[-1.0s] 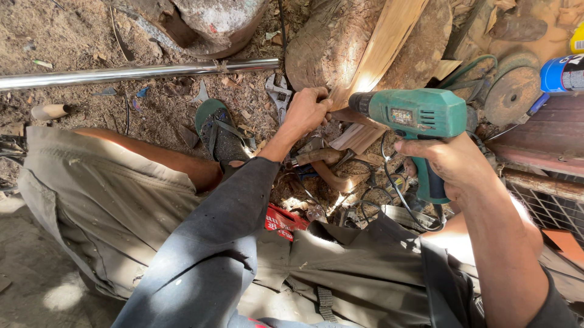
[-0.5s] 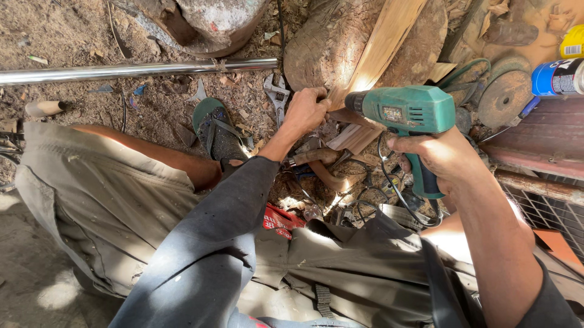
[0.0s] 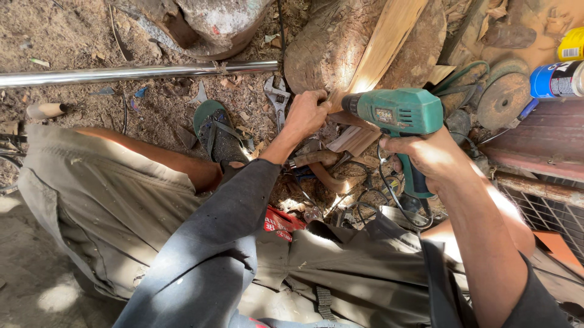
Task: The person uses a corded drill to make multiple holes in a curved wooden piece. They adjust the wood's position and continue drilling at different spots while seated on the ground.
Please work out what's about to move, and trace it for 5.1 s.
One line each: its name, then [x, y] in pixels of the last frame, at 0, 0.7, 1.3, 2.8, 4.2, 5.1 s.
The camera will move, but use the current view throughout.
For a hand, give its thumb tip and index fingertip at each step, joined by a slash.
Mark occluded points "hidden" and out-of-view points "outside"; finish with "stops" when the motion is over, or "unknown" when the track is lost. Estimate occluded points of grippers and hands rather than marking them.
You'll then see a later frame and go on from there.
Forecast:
green corded drill: [399, 115] [446, 115] [409, 117] [412, 112] [409, 110] [406, 116]
long curved light wooden piece: [381, 47] [396, 44] stops
right hand: [382, 143]/[385, 114] [422, 151]/[425, 129] [393, 151]/[395, 124] [395, 146]/[397, 121] [395, 143]/[396, 117] [391, 150]/[394, 124]

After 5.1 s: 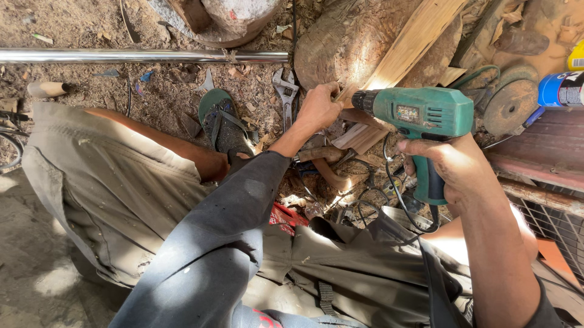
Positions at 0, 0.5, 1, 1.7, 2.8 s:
green corded drill: [420, 115] [414, 119] [408, 116] [403, 114] outside
left hand: [340, 104]/[339, 97] [342, 102]/[341, 89] [340, 103]/[339, 88] [336, 105]/[337, 87] outside
right hand: [402, 149]/[406, 122] [395, 149]/[400, 116] [390, 147]/[394, 118] [383, 145]/[388, 119] [574, 171]/outside

